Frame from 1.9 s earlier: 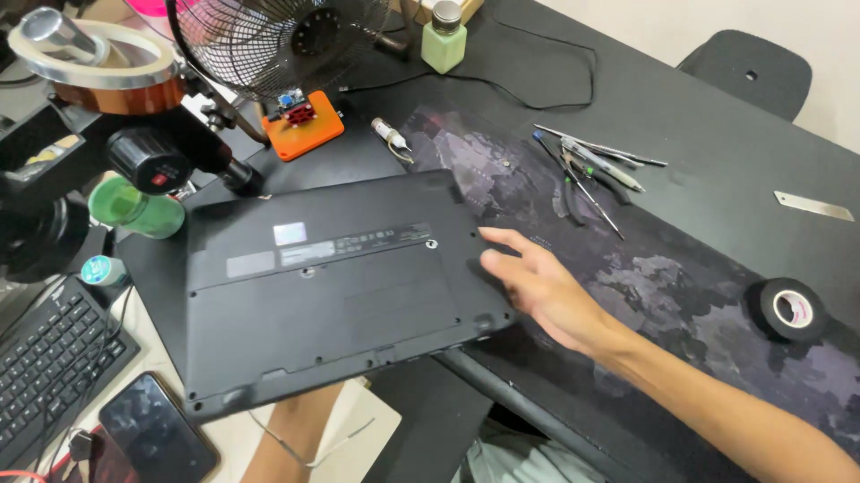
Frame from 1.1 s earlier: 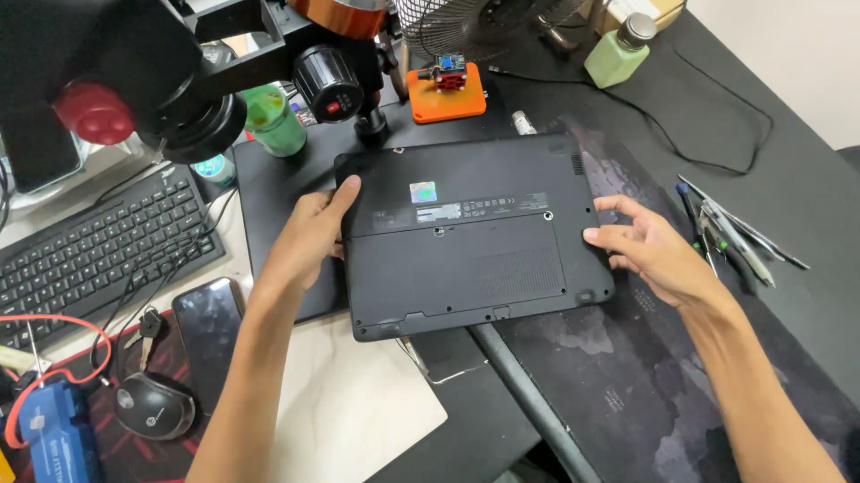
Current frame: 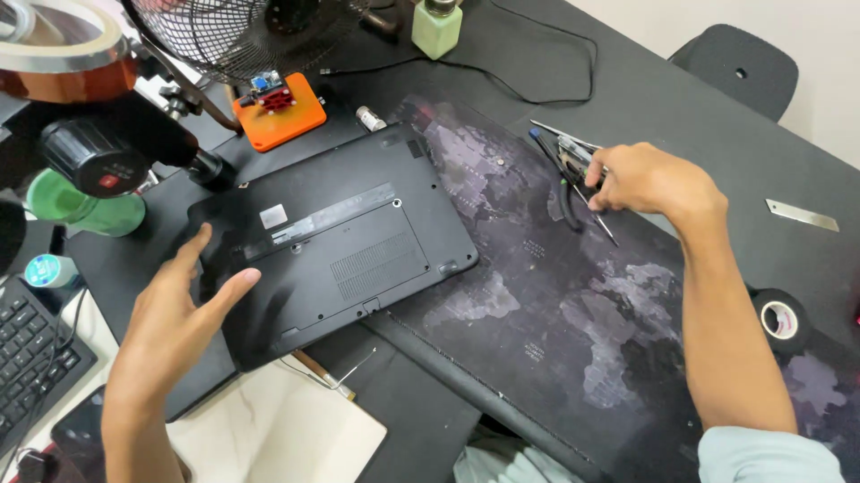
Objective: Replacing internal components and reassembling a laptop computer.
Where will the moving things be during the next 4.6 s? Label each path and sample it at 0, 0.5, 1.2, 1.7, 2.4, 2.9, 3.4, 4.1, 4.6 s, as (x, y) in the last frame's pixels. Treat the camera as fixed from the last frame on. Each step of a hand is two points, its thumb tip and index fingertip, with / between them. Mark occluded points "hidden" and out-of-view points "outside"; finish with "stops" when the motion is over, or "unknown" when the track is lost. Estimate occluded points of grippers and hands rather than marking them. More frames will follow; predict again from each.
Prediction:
black laptop: (333, 244) (333, 244) (333, 244) (333, 244) (333, 244) (333, 244) (287, 273) (326, 321) (324, 286)
black screwdriver with blue cap: (570, 178) (568, 165) (507, 160) (343, 257) (345, 282) (441, 140) (405, 160) (461, 186) (554, 176)
left hand: (254, 280)/(199, 230) (261, 278)/(208, 229) (279, 248)/(271, 223) (329, 308)/(335, 290) (359, 329)/(362, 315) (331, 301)/(312, 303) (297, 333)/(320, 320) (268, 329)/(276, 310) (244, 293)/(256, 265)
right hand: (594, 200)/(593, 182) (599, 192)/(591, 185) (505, 159)/(503, 124) (357, 268)/(359, 211) (350, 292)/(347, 248) (411, 148)/(408, 127) (378, 188)/(406, 163) (423, 218)/(423, 182) (499, 210)/(484, 176)

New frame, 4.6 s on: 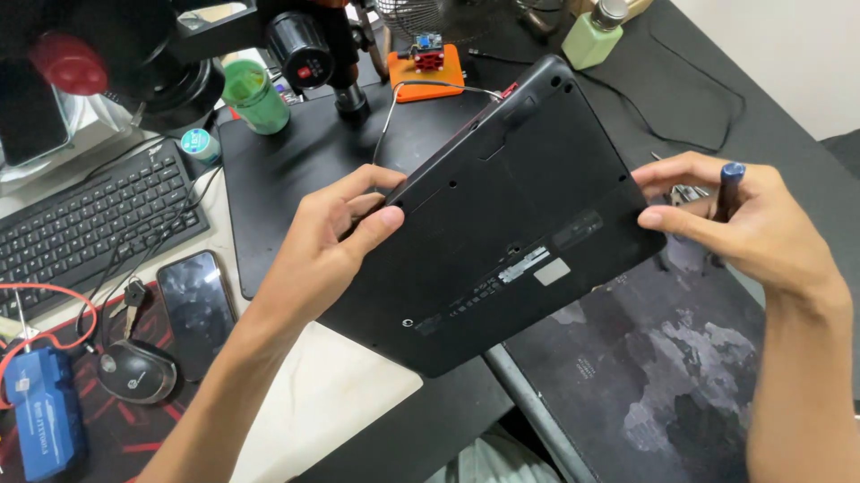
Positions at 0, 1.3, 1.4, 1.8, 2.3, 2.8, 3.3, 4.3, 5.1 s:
black laptop: (490, 228) (590, 209) (571, 205) (520, 200) (491, 203) (485, 208) (491, 206) (474, 223) (531, 227)
black screwdriver with blue cap: (726, 201) (736, 204) (721, 201) (681, 188) (662, 186) (646, 199) (663, 198) (670, 193) (760, 226)
left hand: (403, 214)/(417, 194) (389, 199)/(400, 180) (385, 193)/(392, 174) (396, 172)/(402, 158) (445, 145)/(446, 148) (452, 128)/(457, 157) (442, 122)/(471, 152) (361, 294)/(371, 237) (363, 236)/(367, 206)
right hand: (648, 219)/(642, 181) (672, 200)/(629, 179) (657, 199)/(616, 174) (617, 197)/(604, 157) (605, 185)/(605, 156) (595, 199)/(593, 169) (607, 206)/(614, 174) (615, 211)/(621, 178) (686, 269)/(690, 237)

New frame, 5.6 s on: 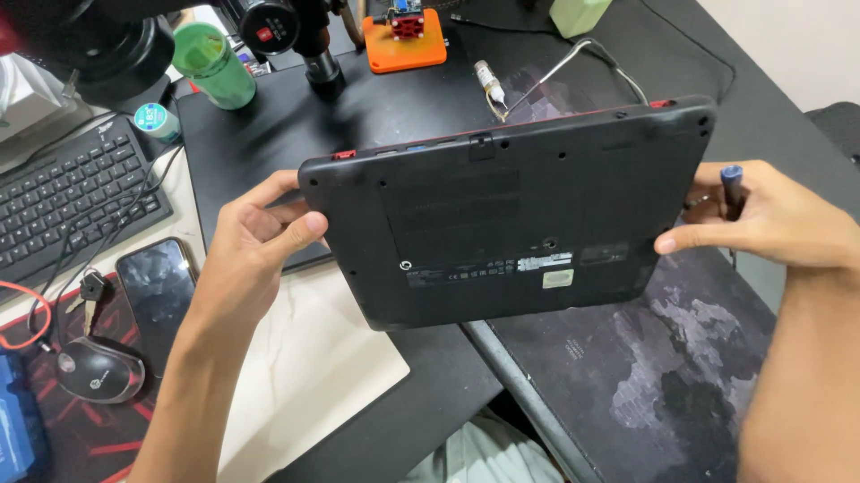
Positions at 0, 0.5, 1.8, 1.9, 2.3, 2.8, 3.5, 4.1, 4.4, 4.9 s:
black laptop: (508, 219) (479, 193) (441, 197) stops
black screwdriver with blue cap: (732, 199) (667, 208) (659, 103) (605, 100) (376, 150) (374, 171) (368, 169) (334, 179) (336, 185) (335, 172)
left hand: (326, 218)/(333, 183) (350, 146)/(339, 121) (368, 174)/(369, 155) (364, 187)/(364, 176) (363, 214)/(363, 202) (374, 228)/(374, 214) (377, 232)/(375, 217) (376, 235)/(370, 221) (369, 237)/(365, 220) (370, 238)/(366, 222)
right hand: (659, 248)/(655, 217) (610, 197)/(612, 196) (630, 111)/(626, 80) (567, 110)/(580, 72) (388, 145)/(412, 97) (371, 183)/(393, 129) (362, 180)/(390, 144) (339, 186)/(334, 161) (342, 177)/(346, 145) (343, 180)/(344, 140)

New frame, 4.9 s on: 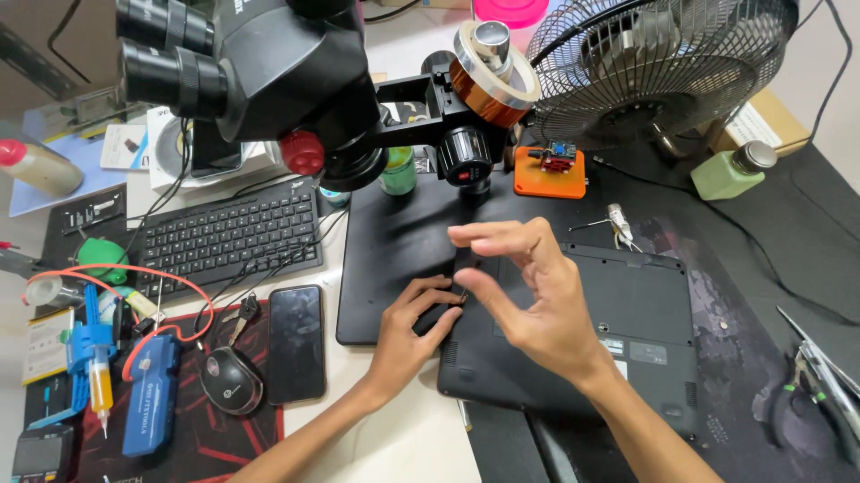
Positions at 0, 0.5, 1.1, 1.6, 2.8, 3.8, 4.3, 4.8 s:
black screwdriver with blue cap: (465, 268) (454, 276) (458, 270) (471, 265) (699, 262) (680, 276) (675, 278) (701, 280)
tiny screw: (464, 299) (458, 297) (455, 289) (451, 291) hidden (610, 277) (610, 270) (610, 263)
left hand: (456, 315)/(455, 299) (454, 311)/(453, 296) (452, 309)/(450, 293) (448, 307)/(447, 295) (610, 263)/(598, 252) (609, 282)/(597, 279) (607, 275)/(594, 278) (619, 270)/(606, 271)
right hand: (468, 275)/(482, 246) (466, 274)/(480, 250) (466, 267)/(478, 242) (480, 261)/(498, 226) (676, 283)/(689, 282) (622, 290)/(631, 285) (626, 286)/(623, 273) (641, 279)/(636, 262)

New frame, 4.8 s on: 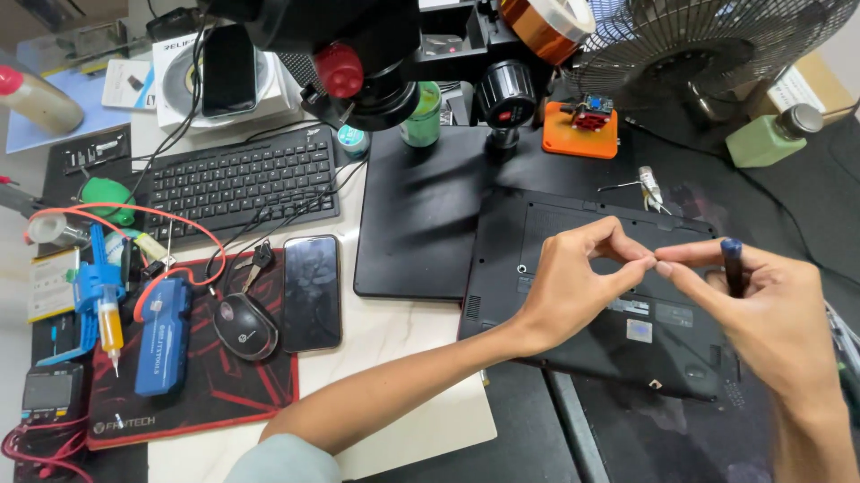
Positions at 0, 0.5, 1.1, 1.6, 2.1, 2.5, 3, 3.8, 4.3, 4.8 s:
black laptop: (597, 288) (597, 288) (597, 288) (597, 288) (597, 288) (597, 288) (597, 288) (597, 288) (597, 288) (549, 281)
black screwdriver with blue cap: (735, 279) (750, 269) (693, 233) (564, 144) (594, 153) (669, 227) (664, 271) (745, 229) (761, 221) (687, 230)
left hand: (647, 262)/(633, 262) (627, 252)/(617, 252) (558, 247)/(545, 246) (562, 252)/(544, 251) (567, 242)/(548, 240) (572, 225)/(557, 224) (589, 251)/(581, 252) (577, 243)/(571, 251) (603, 279)/(586, 271) (578, 361)/(632, 317)
right hand: (669, 273)/(665, 256) (676, 251)/(677, 241) (645, 229)/(648, 215) (560, 158)/(567, 143) (580, 160)/(587, 148) (612, 228)/(621, 207) (608, 265)/(613, 246) (714, 229)/(716, 220) (724, 216)/(735, 217) (651, 233)/(671, 241)

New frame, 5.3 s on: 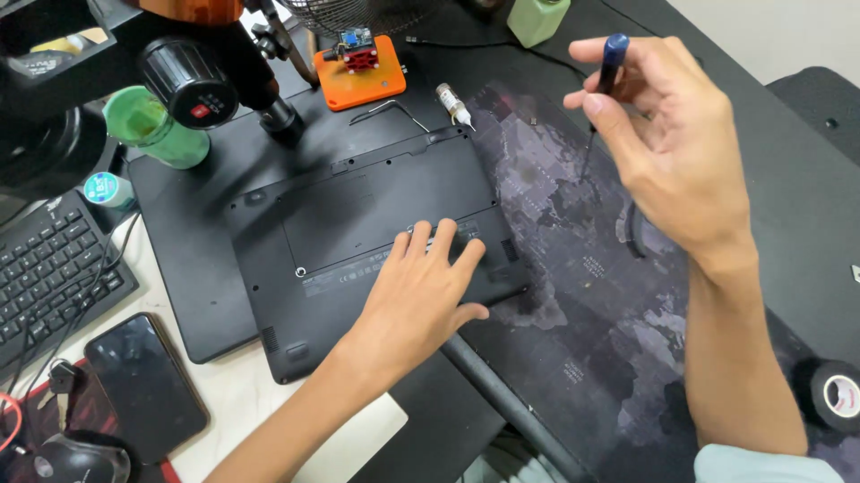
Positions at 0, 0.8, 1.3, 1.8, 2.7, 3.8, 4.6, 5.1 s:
black laptop: (376, 252) (436, 228) (463, 236) (462, 236) (447, 239) (420, 221) (420, 234) (397, 268)
black screwdriver with blue cap: (601, 97) (662, 108) (596, 186) (602, 177) (644, 165) (618, 149) (591, 163) (619, 182)
left hand: (480, 315)/(473, 252) (493, 214)/(482, 160) (429, 216)/(393, 146) (434, 215)/(392, 153) (313, 117)/(359, 111) (335, 152)/(351, 114) (360, 171)/(367, 140) (313, 240)/(332, 180)
right hand: (586, 94)/(583, 50) (660, 91)/(759, 57) (567, 193)/(575, 168) (565, 192)/(575, 183) (596, 170)/(588, 147) (569, 142)/(560, 119) (546, 162)/(537, 132) (559, 213)/(549, 160)

